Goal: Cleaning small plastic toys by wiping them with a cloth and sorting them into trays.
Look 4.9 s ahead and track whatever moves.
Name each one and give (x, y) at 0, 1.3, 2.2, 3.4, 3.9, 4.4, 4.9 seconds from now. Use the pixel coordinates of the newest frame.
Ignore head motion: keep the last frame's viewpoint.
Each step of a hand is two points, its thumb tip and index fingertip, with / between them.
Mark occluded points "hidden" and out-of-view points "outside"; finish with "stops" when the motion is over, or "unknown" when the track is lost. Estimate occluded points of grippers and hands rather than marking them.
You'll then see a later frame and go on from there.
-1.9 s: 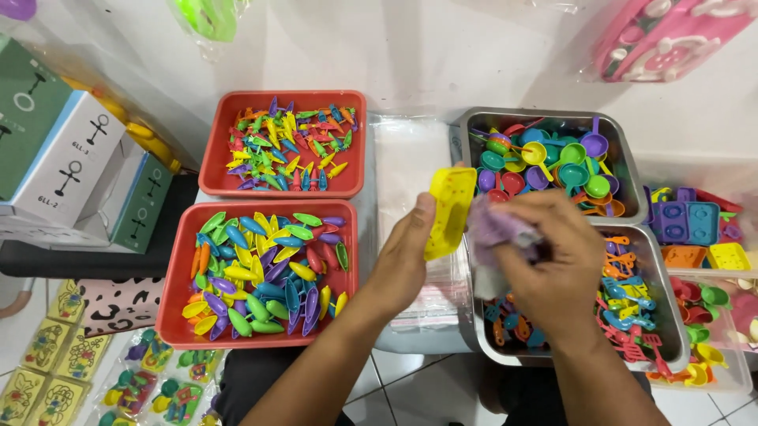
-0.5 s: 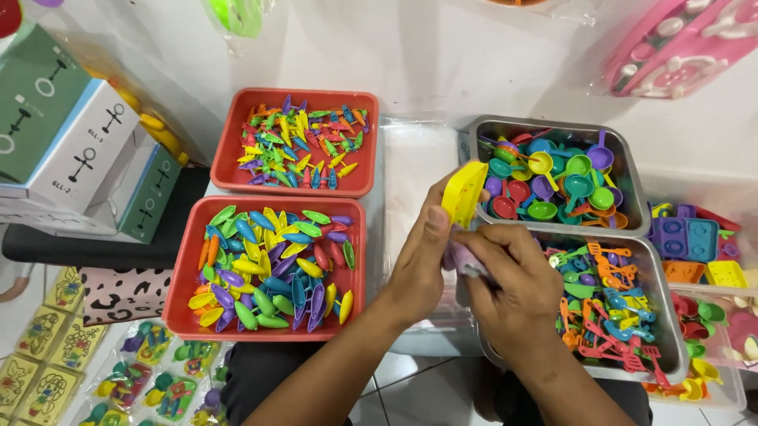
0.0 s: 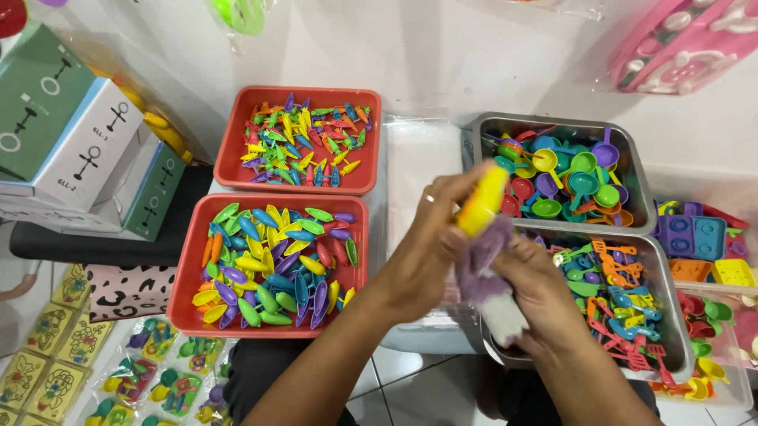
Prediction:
yellow toy stove: (482, 200) (461, 206) (475, 212) (460, 219) (464, 228) (456, 218) (435, 205)
purple cloth: (486, 272) (518, 237) (495, 229) (487, 225) (492, 222) (483, 230) (449, 256)
left hand: (450, 228)/(484, 166) (429, 200)/(475, 174) (459, 210)/(492, 190) (436, 189)/(459, 157) (441, 191)/(483, 171) (437, 197)/(467, 163) (403, 186)/(443, 146)
right hand: (489, 249)/(475, 238) (512, 252)/(507, 230) (498, 224)/(488, 215) (468, 237)/(465, 222) (483, 228)/(476, 217) (484, 227)/(477, 215) (451, 267)/(447, 239)

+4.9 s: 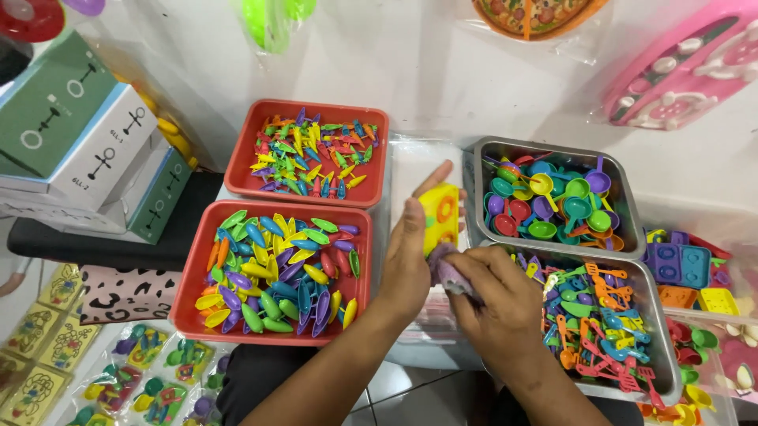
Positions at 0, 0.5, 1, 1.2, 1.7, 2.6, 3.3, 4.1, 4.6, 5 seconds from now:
yellow toy stove: (439, 220) (444, 229) (471, 229) (472, 227) (475, 221) (436, 249) (451, 269) (449, 270) (449, 260) (442, 235)
purple cloth: (450, 270) (482, 259) (476, 257) (489, 249) (476, 253) (481, 254) (480, 249) (474, 255) (469, 255) (459, 274)
left hand: (411, 200)/(448, 166) (401, 202)/(449, 165) (427, 223)/(487, 200) (458, 237)/(496, 205) (449, 235)/(482, 197) (389, 191)/(461, 193) (435, 218)/(482, 230) (432, 216)/(483, 221) (442, 213)/(476, 217) (408, 197)/(471, 199)
right hand: (452, 280)/(449, 253) (477, 266)/(481, 243) (482, 272)/(482, 244) (493, 264)/(495, 233) (473, 272)/(476, 238) (481, 267)/(481, 241) (482, 264)/(479, 236) (475, 267)/(474, 243) (479, 273)/(472, 242) (461, 286)/(457, 257)

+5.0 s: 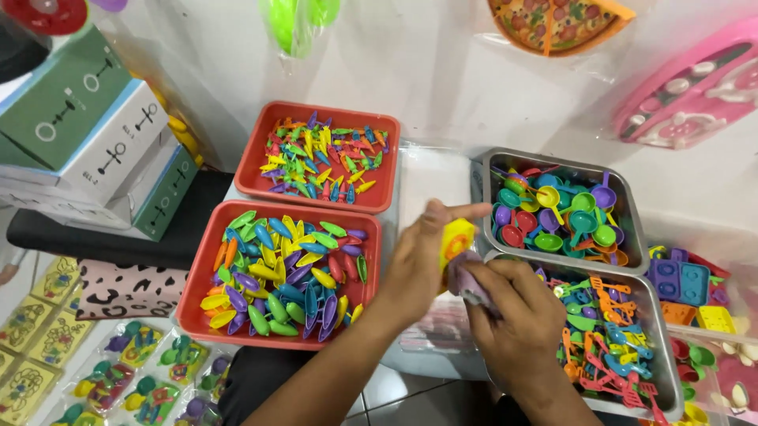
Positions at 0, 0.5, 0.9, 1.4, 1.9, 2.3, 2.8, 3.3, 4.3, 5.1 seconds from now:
yellow toy stove: (456, 243) (431, 240) (454, 252) (467, 274) (426, 240) (445, 249) (460, 260) (481, 251) hidden (479, 246)
purple cloth: (469, 282) (449, 288) (482, 271) (486, 273) (440, 293) (517, 266) (516, 276) (677, 256) (554, 285) (566, 326)
left hand: (426, 203)/(485, 208) (382, 192)/(454, 185) (408, 197)/(487, 200) (429, 218)/(511, 224) (388, 185)/(442, 185) (458, 207)/(459, 180) (490, 221)/(485, 222) (509, 245)/(494, 218) (522, 222)/(543, 226) (543, 306)/(552, 305)
right hand: (470, 295)/(468, 265) (457, 308)/(450, 276) (484, 282)/(486, 257) (486, 288)/(487, 259) (452, 309)/(441, 285) (518, 273)/(510, 252) (499, 296)/(513, 249) (652, 234)/(663, 222) (582, 260)/(577, 242) (574, 297)/(578, 286)

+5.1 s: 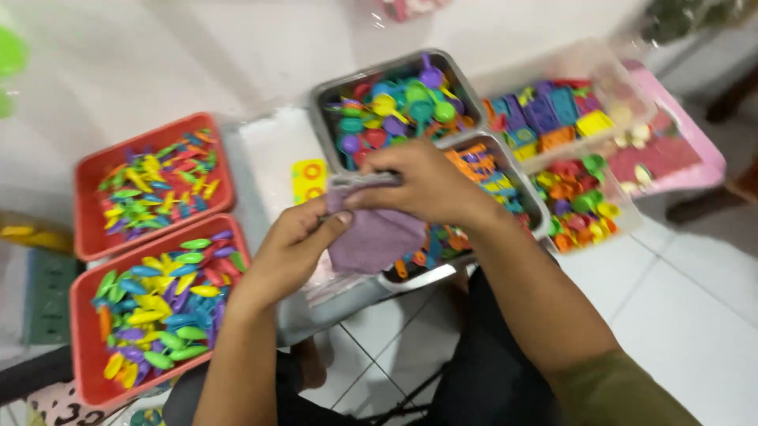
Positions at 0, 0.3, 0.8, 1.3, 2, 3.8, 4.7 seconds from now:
purple cloth: (372, 228) (316, 202) (296, 191) (276, 181) (267, 175) (248, 184) (292, 180)
small green toy pot: hidden hidden hidden hidden hidden (261, 179) (305, 167)
left hand: (349, 222)/(359, 216) (294, 204)/(300, 197) unknown
right hand: (356, 202)/(362, 189) (533, 141)/(512, 150) (593, 210)/(598, 208) (540, 201)/(535, 183) (554, 185)/(576, 172) (528, 203)/(533, 195) (314, 156)/(302, 141)

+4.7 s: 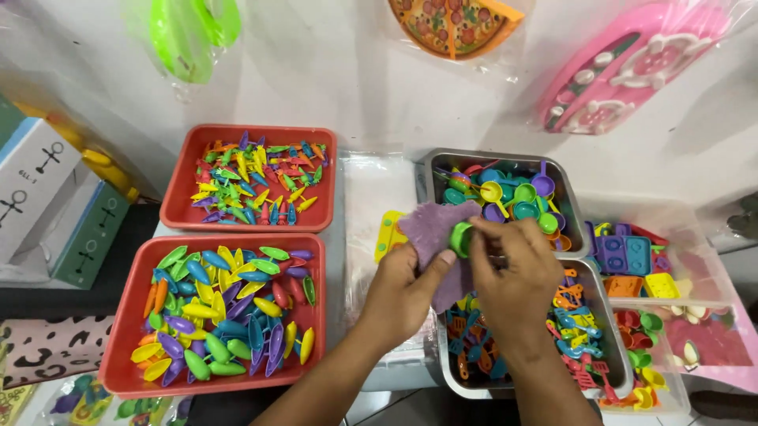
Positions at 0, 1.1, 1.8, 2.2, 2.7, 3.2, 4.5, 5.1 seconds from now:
purple cloth: (438, 243) (430, 226) (447, 222) (448, 231) (447, 238) (450, 233) (439, 226) (440, 213)
small green toy pot: (462, 239) (441, 250) (471, 232) (474, 239) (473, 245) (477, 237) (465, 225) (445, 241)
left hand: (447, 260)/(453, 263) (426, 248)/(420, 286) (443, 249)/(463, 258) (452, 262)/(462, 246) (431, 248)/(463, 252) (434, 244)/(465, 238) (428, 231)/(433, 270) (427, 233)/(426, 282)
right hand: (476, 234)/(477, 218) (451, 261)/(456, 233) (462, 247)/(479, 210) (464, 259)/(473, 219) (469, 262)/(482, 222) (468, 251)/(485, 214) (455, 240)/(470, 212) (433, 254)/(447, 223)

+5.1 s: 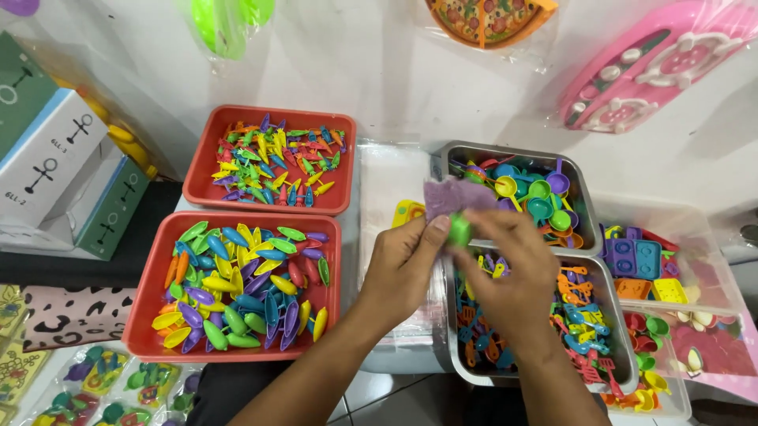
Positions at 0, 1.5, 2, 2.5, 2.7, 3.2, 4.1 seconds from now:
purple cloth: (456, 201) (463, 211) (452, 230) (459, 243) (451, 245) (447, 241) (442, 218)
small green toy pot: (459, 230) (493, 220) (467, 241) (482, 229) (472, 245) (462, 257) (454, 235)
left hand: (442, 220)/(439, 269) (458, 234)/(464, 264) (440, 215)/(459, 245) (458, 244)/(470, 226) (446, 235)/(468, 243) (440, 227)/(448, 225) (448, 240)/(450, 226)
right hand: (447, 242)/(462, 211) (467, 236)/(494, 202) (459, 258)/(466, 219) (468, 250)/(490, 207) (457, 263)/(470, 224) (451, 272)/(449, 241) (461, 249)/(471, 224)

